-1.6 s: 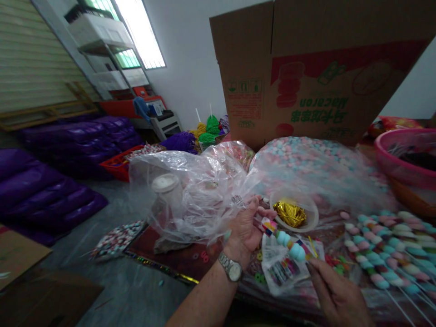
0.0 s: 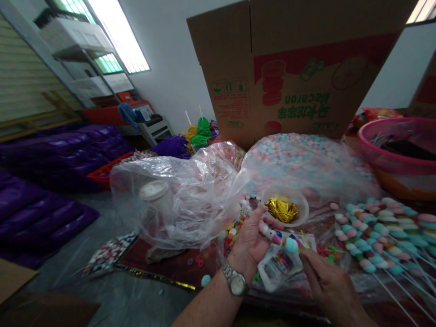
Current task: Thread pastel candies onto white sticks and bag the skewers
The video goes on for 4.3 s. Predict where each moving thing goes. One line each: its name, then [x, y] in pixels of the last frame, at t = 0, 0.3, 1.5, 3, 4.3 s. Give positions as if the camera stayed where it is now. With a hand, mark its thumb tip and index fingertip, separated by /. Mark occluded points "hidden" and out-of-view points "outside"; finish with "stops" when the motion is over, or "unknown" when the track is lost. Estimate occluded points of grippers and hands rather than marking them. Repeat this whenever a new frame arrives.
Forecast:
pastel candy skewer in clear wrapper: [278, 238] [279, 241] [275, 236] [271, 223] [280, 263]
left hand: [263, 204]/[266, 210] [264, 207]/[273, 218] [267, 209]/[275, 219] [281, 220]/[288, 236] [295, 265]/[296, 272]
right hand: [303, 262]/[297, 262] [296, 260]/[293, 266] [299, 257]/[289, 251] [290, 264]/[282, 266] [290, 257]/[291, 269]

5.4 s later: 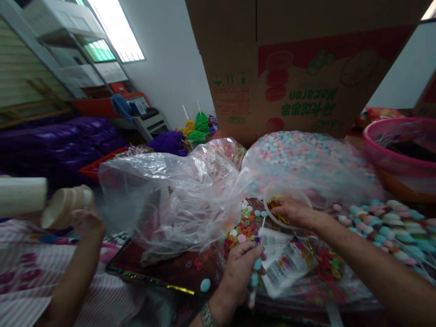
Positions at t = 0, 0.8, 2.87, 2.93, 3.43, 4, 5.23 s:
pastel candy skewer in clear wrapper: [257, 266] [261, 263] [287, 237] [283, 229] [392, 288] hidden hidden
clear printed candy wrapper: hidden hidden hidden hidden hidden [293, 264] [304, 263]
left hand: [261, 247]/[263, 260] [266, 242]/[268, 250] [247, 239]/[266, 264] [263, 251]/[270, 269] [314, 285]/[304, 285] [291, 244]/[297, 240] [299, 259]/[294, 263]
right hand: [280, 217]/[277, 216] [277, 245]/[267, 232] [282, 254]/[286, 271] [280, 255]/[283, 272] [377, 302]/[371, 294] [377, 294]/[379, 273] [311, 260]/[311, 269]

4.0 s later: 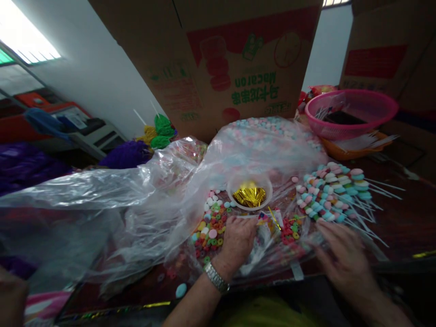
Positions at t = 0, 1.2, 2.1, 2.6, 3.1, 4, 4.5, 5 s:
pastel candy skewer: hidden hidden hidden [316, 219] [303, 245] [301, 241] [279, 247] [269, 236]
clear printed candy wrapper: [258, 243] [262, 240] [281, 235] [263, 232] [267, 245] [278, 247] [275, 248] [262, 230]
left hand: [254, 227]/[260, 221] [259, 238]/[255, 243] [263, 233]/[265, 245] [249, 228]/[256, 229] [256, 235]/[259, 241] [282, 280]/[269, 247] [289, 272]/[284, 254] [240, 212]/[230, 205]
right hand: [317, 245]/[317, 228] [266, 236]/[268, 243] [305, 221]/[308, 234] [353, 236]/[339, 223] [354, 243]/[329, 237] [354, 239]/[329, 233] [321, 251]/[301, 248] [290, 257]/[298, 277]

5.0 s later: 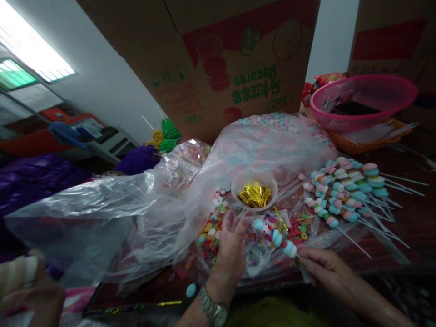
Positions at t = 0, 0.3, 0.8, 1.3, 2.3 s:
pastel candy skewer: [275, 237] [262, 246] [258, 240] [250, 232] [259, 259]
clear printed candy wrapper: [268, 232] [253, 236] [251, 233] [246, 227] [262, 256]
left hand: [244, 215]/[234, 207] [247, 208]/[249, 207] [229, 202]/[245, 203] [256, 217]/[258, 225] [272, 253]/[273, 251]
right hand: [298, 259]/[307, 281] [285, 269]/[286, 283] [282, 264]/[279, 275] [272, 263]/[274, 278] [294, 238]/[288, 229]

